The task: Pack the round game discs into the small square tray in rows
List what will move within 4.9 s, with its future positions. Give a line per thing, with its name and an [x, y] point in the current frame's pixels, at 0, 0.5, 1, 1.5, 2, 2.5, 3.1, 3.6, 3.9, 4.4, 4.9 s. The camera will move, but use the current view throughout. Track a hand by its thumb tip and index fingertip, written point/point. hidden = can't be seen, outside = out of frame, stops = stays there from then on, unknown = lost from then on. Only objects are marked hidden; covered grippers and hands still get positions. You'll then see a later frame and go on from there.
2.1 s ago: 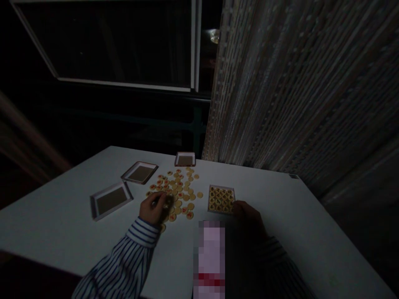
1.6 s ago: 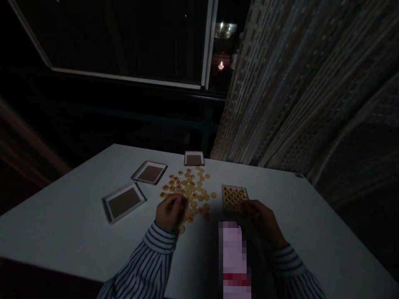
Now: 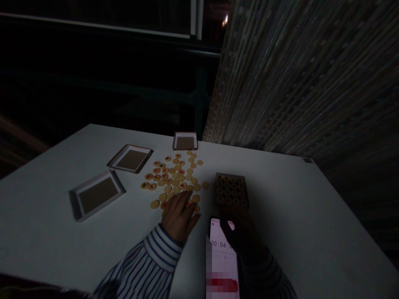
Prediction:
round wooden game disc with red character: [196, 209] [196, 209] [196, 209] [197, 210] [197, 208] [197, 207] [198, 206] [196, 206] [196, 205] [200, 203] [203, 198]
left hand: [197, 213]/[196, 204] [196, 213]/[195, 205] [196, 213]/[196, 204] [196, 212]/[196, 205] [197, 212]/[200, 202] [197, 212]/[199, 202] [197, 212]/[201, 201] [196, 212]/[195, 199] [197, 211]/[196, 199] [200, 209]/[199, 196] [203, 203]/[202, 191]
right hand: [223, 214]/[219, 213] [224, 214]/[219, 214] [223, 215]/[219, 214] [222, 215]/[218, 214] [222, 215]/[218, 214] [222, 215]/[219, 215] [223, 214]/[219, 215] [225, 214]/[221, 214] [227, 213]/[223, 214] [229, 212]/[226, 214] [233, 210]/[229, 214]

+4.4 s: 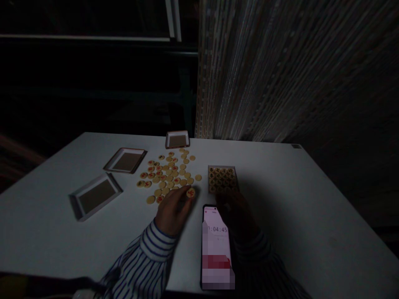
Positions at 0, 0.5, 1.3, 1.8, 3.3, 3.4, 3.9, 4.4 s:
round wooden game disc with red character: [191, 193] [193, 187] [205, 177] [212, 178] hidden hidden hidden hidden
left hand: [192, 199]/[190, 187] [194, 192]/[193, 182] [206, 181]/[204, 173] [216, 180]/[212, 172] [221, 187]/[223, 182] [221, 187]/[223, 182] [219, 187]/[222, 183] [216, 185]/[218, 182]
right hand: [219, 198]/[216, 201] [222, 196]/[219, 200] [225, 194]/[223, 196] [226, 193]/[223, 195] [228, 191]/[224, 182] stops

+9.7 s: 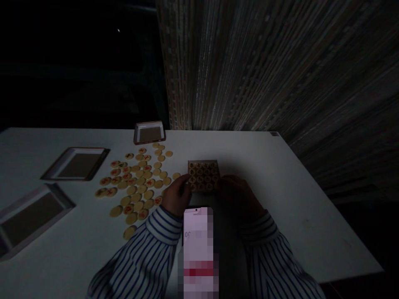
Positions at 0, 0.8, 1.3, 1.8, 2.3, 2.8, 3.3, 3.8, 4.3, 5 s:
left hand: [188, 185]/[190, 176] [188, 185]/[189, 176] [188, 185]/[190, 176] [188, 185]/[190, 176] [188, 185]/[191, 176] [188, 185]/[190, 176] [192, 191]/[196, 184] [183, 197]/[187, 188] [129, 196]/[131, 186] [95, 208]/[101, 198]
right hand: [218, 187]/[218, 184] [219, 188]/[217, 185] [219, 186]/[216, 184] [220, 188]/[218, 186] [220, 188]/[218, 186] [224, 182]/[224, 175] [227, 179]/[225, 172] [227, 177]/[225, 171] [227, 178]/[224, 171] [222, 180]/[220, 174]

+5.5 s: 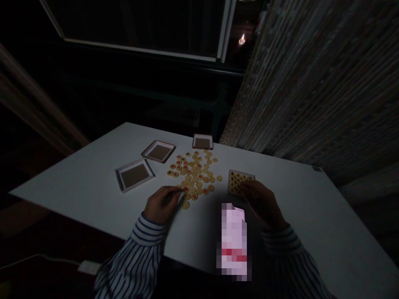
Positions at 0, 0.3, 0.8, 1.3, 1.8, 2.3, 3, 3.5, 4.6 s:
round wooden game disc with red character: [186, 204] [186, 205] [186, 205] [186, 205] [183, 201] [177, 194] [179, 196] [179, 196] [192, 180]
left hand: [180, 194]/[180, 190] [186, 204]/[184, 195] [187, 209]/[185, 202] [186, 210]/[186, 202] [183, 205]/[184, 197] [176, 196]/[177, 193] [177, 197]/[180, 195] [178, 195]/[180, 195] [192, 180]/[191, 180]
right hand: [244, 187]/[240, 185] [234, 183]/[229, 181] [218, 181]/[214, 179] [207, 184]/[203, 181] [206, 186]/[202, 182] [205, 187]/[202, 183] [202, 190]/[199, 187] [203, 190]/[199, 187] [215, 181]/[211, 178]

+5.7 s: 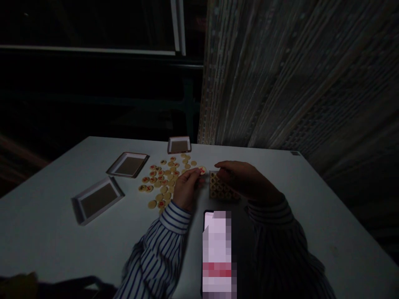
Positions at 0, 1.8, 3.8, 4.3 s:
left hand: [202, 170]/[202, 171] [211, 183]/[212, 183] stops
right hand: [220, 173]/[214, 166] [217, 183]/[213, 183] [215, 186]/[210, 184] unknown

